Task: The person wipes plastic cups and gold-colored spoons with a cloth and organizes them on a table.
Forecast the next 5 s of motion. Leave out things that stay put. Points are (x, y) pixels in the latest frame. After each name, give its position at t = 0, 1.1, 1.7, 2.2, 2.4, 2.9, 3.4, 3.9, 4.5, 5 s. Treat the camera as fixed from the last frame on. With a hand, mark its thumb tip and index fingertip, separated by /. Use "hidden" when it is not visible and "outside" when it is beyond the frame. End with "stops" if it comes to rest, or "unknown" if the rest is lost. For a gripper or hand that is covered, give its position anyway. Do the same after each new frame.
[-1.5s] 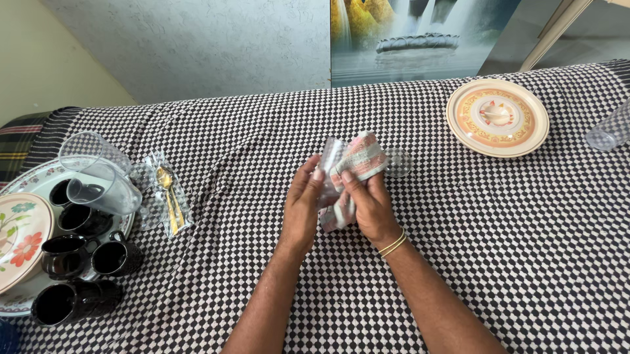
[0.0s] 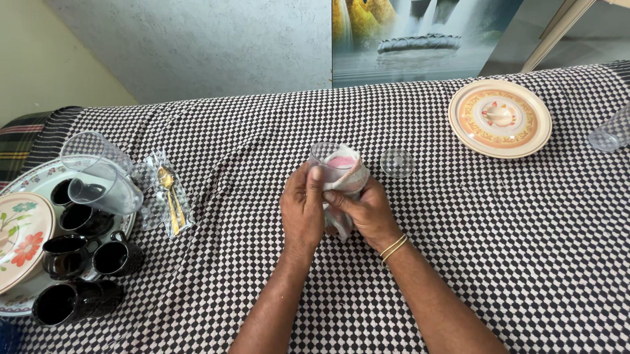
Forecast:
clear plastic goblet cup: (330, 167) (289, 166) (313, 160) (322, 165) (301, 160) (314, 158) (288, 155) (354, 194) (326, 172) (335, 163)
pink and grey striped cloth: (345, 182) (338, 194) (337, 189) (343, 190) (339, 202) (343, 197) (348, 187) (368, 181) (344, 188) (361, 180)
left hand: (314, 172)/(316, 165) (285, 163)/(292, 153) (308, 169)/(299, 148) (317, 176)/(313, 151) (278, 167)/(284, 144) (300, 169)/(299, 150) (272, 164)/(264, 142) (341, 178)/(343, 159) (308, 169)/(320, 178) (345, 180)/(322, 150)
right hand: (329, 193)/(328, 178) (332, 204)/(324, 200) (323, 197)/(319, 180) (329, 201)/(329, 179) (331, 193)/(326, 190) (337, 187)/(341, 179) (365, 172)/(344, 165) (384, 171)/(363, 159) (338, 187)/(336, 164) (357, 172)/(351, 161)

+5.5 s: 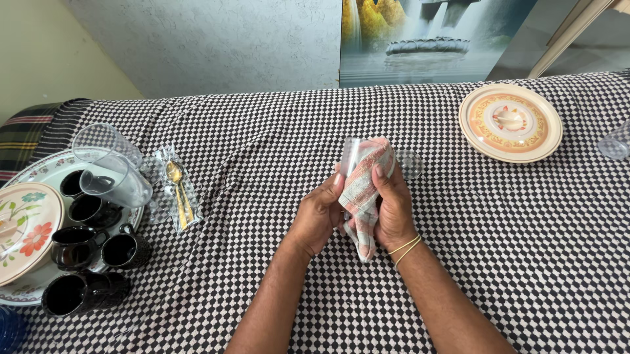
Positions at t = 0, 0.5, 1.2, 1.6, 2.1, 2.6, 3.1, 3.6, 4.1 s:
clear plastic goblet cup: (354, 160) (351, 165) (341, 171) (339, 169) (259, 155) (225, 151) (296, 152) (304, 169) (307, 170)
round clear plastic goblet base: (409, 164) (409, 164) (409, 164) (409, 164) (409, 164) (396, 167) (349, 193) (353, 184) (355, 182)
pink and grey striped cloth: (365, 185) (371, 187) (358, 186) (350, 198) (306, 199) (267, 183) (237, 173) stops
left hand: (337, 176)/(349, 170) (316, 168)/(337, 189) (303, 167)/(337, 185) (329, 172)/(332, 174) (280, 160)/(270, 158) (253, 158)/(228, 156) (316, 169)/(304, 156) (324, 177)/(306, 164) (331, 179)/(311, 163)
right hand: (380, 167)/(370, 147) (383, 166)/(378, 150) (352, 187)/(357, 162) (372, 175)/(343, 166) (316, 212)/(303, 192) (388, 184)/(402, 157) (351, 204)/(357, 175) (357, 188)/(357, 179) (356, 185)/(358, 179)

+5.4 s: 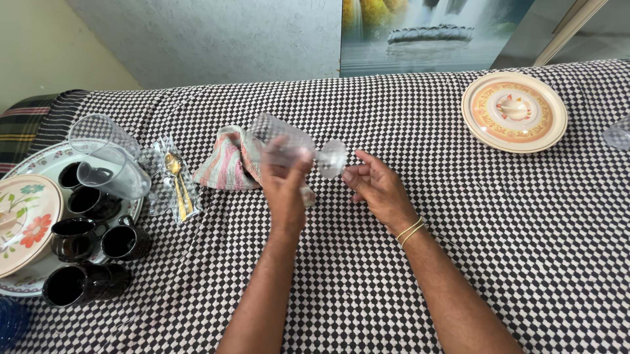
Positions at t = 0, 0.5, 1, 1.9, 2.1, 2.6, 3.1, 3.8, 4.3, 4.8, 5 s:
clear plastic goblet cup: (282, 141) (223, 147) (248, 152) (264, 161) (284, 164) (254, 160) (338, 156) (331, 172) (342, 182) (283, 144) (283, 147)
round clear plastic goblet base: (332, 158) (280, 163) (298, 165) (312, 158) (310, 157) (305, 155) hidden hidden (282, 162) hidden hidden
pink and grey striped cloth: (233, 162) (215, 175) (354, 170) (367, 162) (343, 168) (352, 171) (374, 170) (349, 182) (350, 194) (363, 212) (360, 196)
left hand: (306, 157)/(284, 141) (236, 145)/(242, 139) (256, 145)/(262, 141) (303, 161)/(271, 143) (321, 169)/(303, 147) (294, 156)/(265, 142) (349, 184)/(329, 159) (325, 186)/(322, 155) (329, 180)/(329, 155) (299, 162)/(275, 143) (319, 158)/(286, 141)
right hand: (347, 174)/(355, 155) (274, 200)/(267, 171) (381, 151)/(359, 149) (396, 147)/(392, 134) (363, 162)/(358, 136) (367, 172)/(362, 157) (380, 164)/(383, 146) (350, 210)/(349, 170) (335, 209)/(331, 191) (346, 223)/(352, 186) (335, 209)/(347, 156)

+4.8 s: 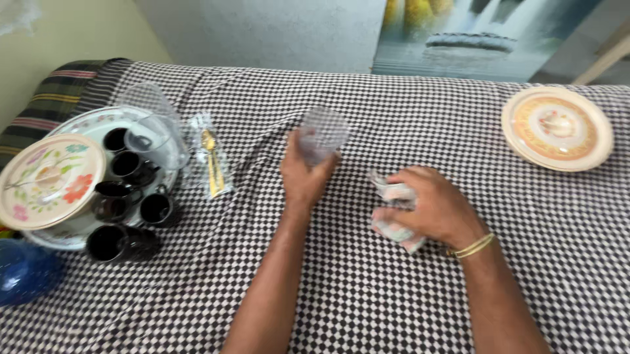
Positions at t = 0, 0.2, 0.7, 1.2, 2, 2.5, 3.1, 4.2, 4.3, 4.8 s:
clear plastic goblet cup: (322, 135) (332, 137) (537, 135) outside outside hidden hidden outside stops
pink and grey striped cloth: (398, 211) (416, 207) stops
clear plastic spoon wrapper: (211, 155) (211, 155) (211, 155) (211, 155) (211, 155) (211, 155) (307, 130) (378, 168) (376, 170) (411, 156)
bunch of gold spoons: (213, 161) (213, 161) (213, 161) (213, 161) (213, 161) (213, 161) (306, 139) (373, 167) (373, 169) (381, 172)
left hand: (336, 154)/(314, 133) (359, 153)/(327, 132) (491, 178)/(467, 129) outside (627, 246)/(580, 191) (355, 149)/(331, 128) (294, 165)/(296, 147) (336, 176)/(330, 158) (335, 172)/(328, 154) (326, 156)/(326, 132)
right hand: (378, 221)/(387, 184) (370, 206)/(388, 153) (479, 167)/(492, 126) outside outside (409, 202)/(435, 169) (394, 189)/(412, 161) (415, 162)/(413, 153) (415, 163)/(413, 152) (404, 169)/(404, 161)

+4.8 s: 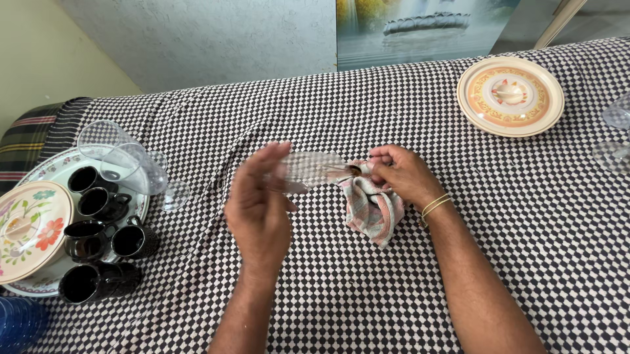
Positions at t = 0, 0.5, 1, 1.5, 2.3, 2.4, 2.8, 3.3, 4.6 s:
pink and grey striped cloth: (373, 207) (373, 207) (373, 207) (373, 207) (398, 189) (425, 173) (401, 156) (339, 182) (345, 178)
clear plastic spoon wrapper: (307, 169) (224, 140) (225, 141) (208, 179) stops
gold spoon: hidden (308, 164) (306, 167) (304, 171) (307, 166) (306, 160) (330, 167) (341, 172) (344, 188)
bunch of gold spoons: (345, 171) (309, 168) (313, 173) (308, 184) (342, 178) stops
left hand: (277, 168)/(272, 146) (200, 163)/(186, 155) (261, 180)/(238, 165) (276, 190)/(236, 179) (294, 174)/(293, 179) (302, 175)/(302, 179) (323, 178)/(330, 178) (342, 188)/(344, 185) (347, 188)/(349, 190)
right hand: (369, 164)/(370, 155) (336, 175)/(339, 163) (345, 180)/(339, 168) (347, 184)/(339, 172) (449, 155)/(444, 155) (475, 130)/(457, 131) (431, 107)/(406, 109) (347, 144)/(345, 133) (355, 158)/(348, 152)

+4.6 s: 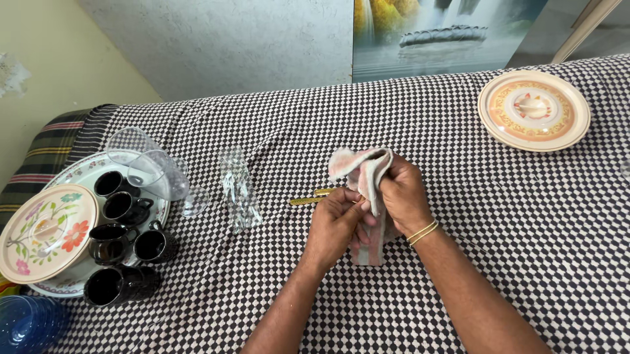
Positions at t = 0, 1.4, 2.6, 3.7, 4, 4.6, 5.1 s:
pink and grey striped cloth: (368, 192) (363, 223) (408, 171) (361, 215) (371, 190) (382, 195) (375, 199)
gold spoon: (361, 202) (337, 186) (334, 181) (332, 185) (326, 178) (354, 163) (366, 220)
left hand: (364, 201)/(365, 203) (330, 189)/(331, 184) (295, 169)/(297, 166) (302, 174)/(302, 172) (283, 167)/(284, 162) (316, 153)/(317, 146) (354, 166)/(359, 165)
right hand: (373, 172)/(366, 166) (349, 194)/(350, 206) (427, 140)/(413, 146) (358, 196)/(352, 199) (381, 161)/(370, 161) (401, 166)/(389, 167) (370, 176)/(367, 184)

